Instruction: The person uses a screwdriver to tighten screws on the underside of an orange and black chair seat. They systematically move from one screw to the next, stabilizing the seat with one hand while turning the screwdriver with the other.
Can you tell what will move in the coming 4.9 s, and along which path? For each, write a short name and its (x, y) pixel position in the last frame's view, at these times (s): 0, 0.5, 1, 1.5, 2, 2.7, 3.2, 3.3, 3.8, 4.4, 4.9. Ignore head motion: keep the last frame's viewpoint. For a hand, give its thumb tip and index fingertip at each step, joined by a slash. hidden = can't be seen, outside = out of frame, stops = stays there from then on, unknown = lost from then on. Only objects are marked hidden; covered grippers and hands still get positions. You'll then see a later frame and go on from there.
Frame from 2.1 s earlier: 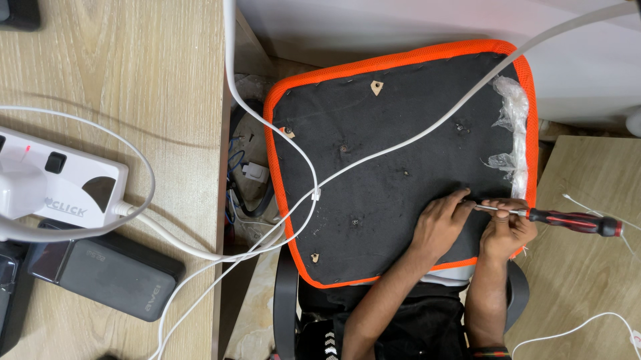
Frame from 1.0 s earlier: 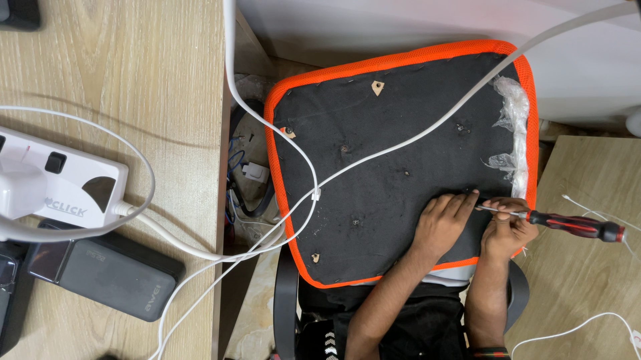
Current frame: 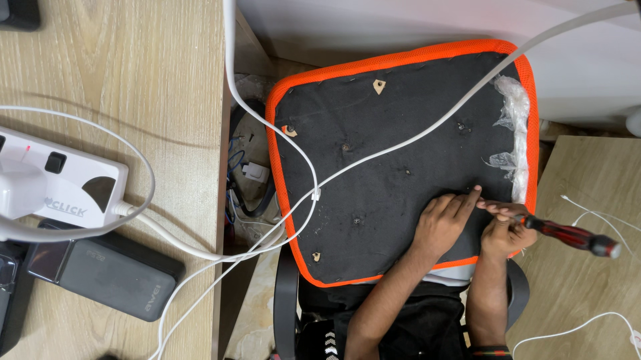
red and black screwdriver: (546, 227) (548, 220) (545, 219) (546, 220) (544, 220) (542, 228) (538, 230) (535, 229) (530, 225) (549, 219) (547, 223)
right hand: (503, 209)/(502, 209) (502, 205)/(503, 204) (497, 202)/(503, 203) (502, 203)/(506, 204) (496, 205)/(501, 206) (489, 215)/(496, 206) (481, 209)/(496, 210) (480, 208)/(495, 211) (489, 208)/(491, 211) (500, 216)/(498, 212) (493, 206)/(496, 209)

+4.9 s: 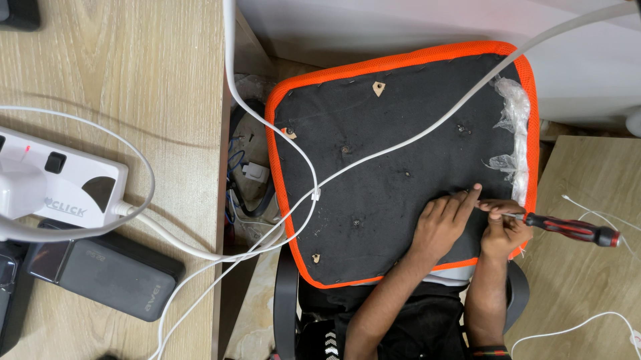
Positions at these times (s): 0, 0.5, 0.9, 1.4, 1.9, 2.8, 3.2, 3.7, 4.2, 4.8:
red and black screwdriver: (547, 223) (544, 228) (538, 225) (535, 232) (538, 230) (533, 218) (529, 222) (530, 220) (540, 208) (531, 201)
left hand: (465, 206)/(475, 186) (464, 210)/(463, 199) (463, 206)/(463, 198) (464, 206)/(463, 197) (465, 206)/(464, 196) (467, 205)/(467, 194) (466, 209)/(465, 197) (461, 208)/(461, 200) (454, 221)/(454, 202) (448, 228)/(441, 187)
right hand: (493, 206)/(496, 209) (494, 207)/(495, 211) (486, 207)/(490, 210) (491, 207)/(491, 211) (493, 205)/(492, 209) (478, 200)/(491, 203) (480, 204)/(501, 207) (486, 204)/(499, 204) (493, 202)/(495, 194) (489, 199)/(493, 196)

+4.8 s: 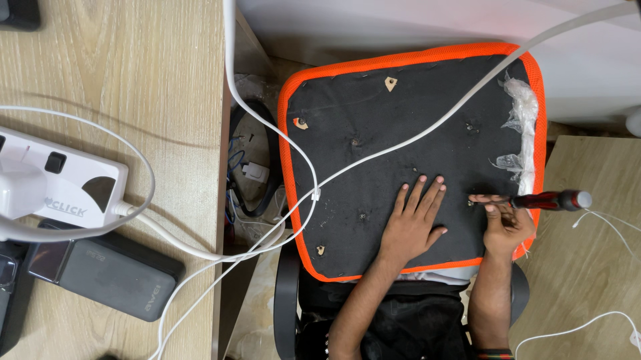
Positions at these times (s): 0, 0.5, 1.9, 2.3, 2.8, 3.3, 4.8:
red and black screwdriver: (531, 201) (537, 206) (536, 217) (537, 223) (536, 211) (536, 216) (528, 213)
right hand: (489, 200)/(493, 196) (492, 202)/(491, 194) (490, 208)/(495, 201) (481, 205)/(504, 203) (484, 200)/(493, 200) (484, 206)/(495, 197) (471, 201)/(480, 199)

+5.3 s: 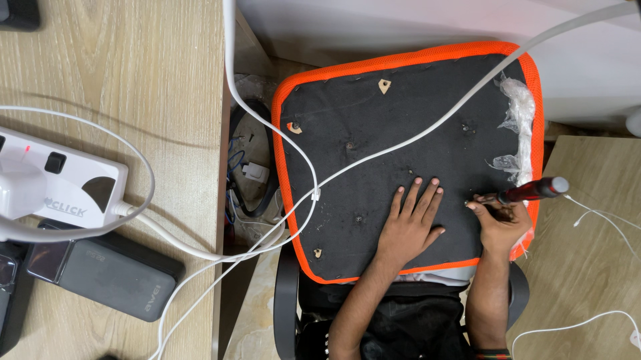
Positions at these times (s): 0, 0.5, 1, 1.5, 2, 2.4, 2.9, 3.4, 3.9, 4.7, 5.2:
red and black screwdriver: (520, 193) (463, 176) (471, 186) (547, 203) (542, 206) (542, 207) (539, 209) (531, 210) (530, 205) (528, 212) (522, 211)
right hand: (473, 200)/(490, 196) (481, 196)/(482, 184) (482, 199)/(479, 191) (504, 200)/(504, 201) (498, 201)/(497, 202) (499, 201)/(499, 201) (493, 201)/(494, 202) (485, 203)/(490, 195) (482, 202)/(494, 198) (483, 202)/(490, 204) (495, 221)/(516, 192)

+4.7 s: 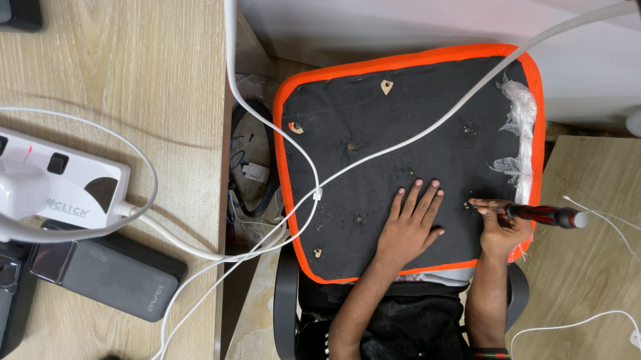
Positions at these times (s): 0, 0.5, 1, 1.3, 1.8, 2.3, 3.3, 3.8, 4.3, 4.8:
red and black screwdriver: (528, 212) (522, 211) (526, 216) (527, 219) (531, 221) (532, 220) (529, 221) (542, 212) (544, 214) (549, 203)
right hand: (483, 202)/(489, 204) (495, 221)/(515, 192) (512, 222)/(528, 194) (507, 220)/(509, 202) (505, 221)/(518, 208) (512, 221)/(512, 203) (515, 226)/(507, 207) (522, 213)/(524, 202) (523, 219)/(527, 202) (533, 207)/(531, 193)

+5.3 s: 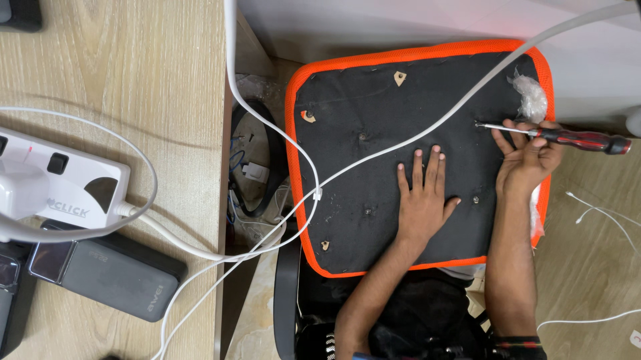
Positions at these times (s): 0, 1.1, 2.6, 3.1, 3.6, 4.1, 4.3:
red and black screwdriver: (553, 135) (549, 155) (512, 204) (499, 201) (493, 203) (501, 218) (503, 211)
orange and black chair seat: (418, 158) (412, 164) (377, 176) (364, 177) stops
left hand: (459, 198)/(439, 156) (441, 198)/(428, 165) (448, 245)/(442, 212) (440, 234)/(432, 200) (439, 227)/(429, 196) (440, 233)/(433, 203) (439, 233)/(431, 202)
right hand: (542, 135)/(544, 124) (537, 160)/(533, 147) (484, 209)/(498, 190) (468, 207)/(479, 190) (463, 206)/(471, 191) (481, 225)/(475, 201) (483, 217)/(478, 196)

